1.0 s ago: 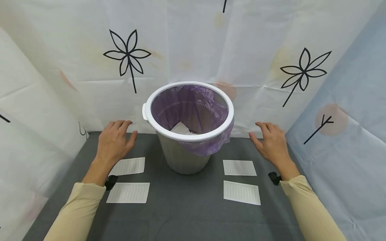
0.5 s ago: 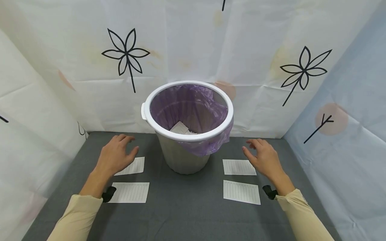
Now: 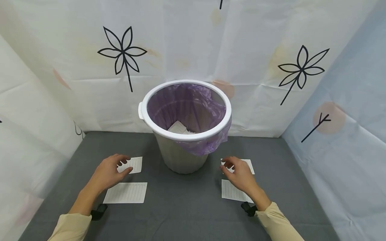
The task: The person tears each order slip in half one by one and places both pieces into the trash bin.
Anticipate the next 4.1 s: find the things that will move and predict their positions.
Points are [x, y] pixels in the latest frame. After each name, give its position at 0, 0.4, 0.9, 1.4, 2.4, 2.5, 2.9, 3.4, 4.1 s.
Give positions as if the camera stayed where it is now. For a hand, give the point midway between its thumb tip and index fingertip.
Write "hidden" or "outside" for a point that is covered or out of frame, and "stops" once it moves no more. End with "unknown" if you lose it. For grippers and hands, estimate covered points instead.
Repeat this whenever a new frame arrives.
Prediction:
white lined order slip: [126, 193] [126, 193] [126, 193] [127, 192] [132, 185] [134, 184] [142, 181] [163, 178] [189, 177]
left hand: [128, 166] [123, 178] [118, 185] [117, 188] [121, 182] [121, 180] [131, 175] [151, 173] [177, 171]
right hand: [220, 165] [192, 178] [160, 186] [145, 185] [145, 179] [147, 177] [157, 174] [179, 169] [201, 169]

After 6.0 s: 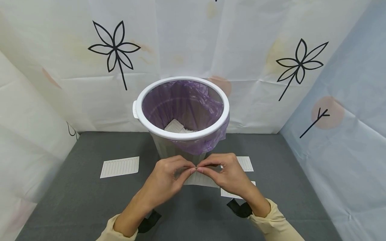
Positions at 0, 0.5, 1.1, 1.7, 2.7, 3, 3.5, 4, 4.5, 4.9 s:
white lined order slip: [196, 179] [195, 179] [194, 180] [191, 175] [157, 168] [138, 159] [112, 127] [132, 104] [157, 80] [169, 80]
left hand: [194, 172] [195, 172] [192, 168] [185, 164] [157, 154] [135, 143] [109, 109] [132, 84] [158, 62] [174, 63]
right hand: [196, 171] [197, 173] [197, 171] [205, 164] [229, 150] [245, 136] [263, 100] [249, 71] [215, 57] [196, 62]

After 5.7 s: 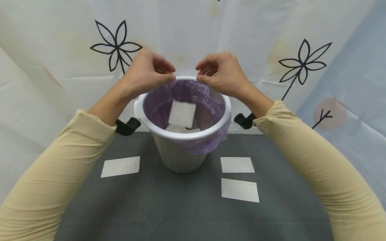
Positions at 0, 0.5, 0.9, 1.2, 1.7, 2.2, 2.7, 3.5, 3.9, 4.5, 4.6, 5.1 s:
left hand: [173, 75] [174, 90] [192, 116] [209, 141] [228, 174] [230, 183] [227, 185] [230, 186] [229, 188] [230, 188] [232, 186] [235, 183]
right hand: [196, 74] [204, 87] [221, 106] [231, 123] [241, 148] [242, 167] [242, 177] [244, 186] [244, 188] [245, 190] [245, 190] [243, 184]

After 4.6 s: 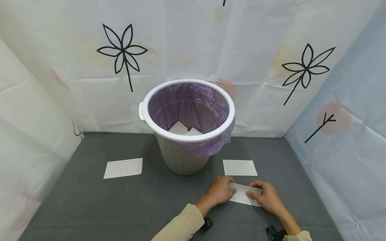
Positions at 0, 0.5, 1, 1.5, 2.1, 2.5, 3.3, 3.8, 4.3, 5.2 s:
white lined order slip: [243, 194] [243, 192] [243, 191] [241, 189] [233, 184] [225, 181] [207, 179] [200, 179] [198, 177] [204, 175]
left hand: [235, 189] [238, 186] [240, 183] [237, 180] [230, 175] [222, 173] [204, 172] [197, 173] [194, 171] [201, 170]
right hand: [247, 193] [246, 187] [245, 185] [243, 181] [235, 176] [227, 173] [208, 172] [200, 171] [196, 170] [203, 171]

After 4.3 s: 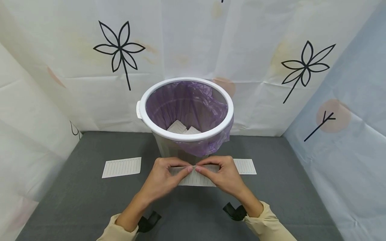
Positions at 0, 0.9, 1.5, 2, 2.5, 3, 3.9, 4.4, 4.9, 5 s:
white lined order slip: [195, 177] [200, 178] [200, 177] [198, 176] [197, 174] [199, 172] [173, 166] [154, 137] [147, 100] [149, 92]
left hand: [192, 170] [199, 169] [199, 170] [199, 167] [197, 162] [194, 159] [176, 150] [157, 120] [151, 81] [152, 73]
right hand: [195, 169] [201, 171] [201, 170] [201, 169] [203, 167] [211, 161] [232, 145] [247, 114] [247, 78] [245, 71]

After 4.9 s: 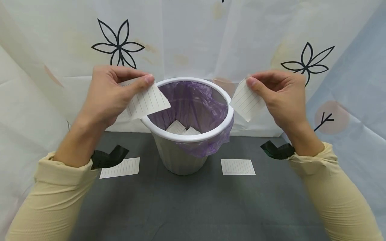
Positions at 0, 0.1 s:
white lined order slip: [148, 100] [150, 92]

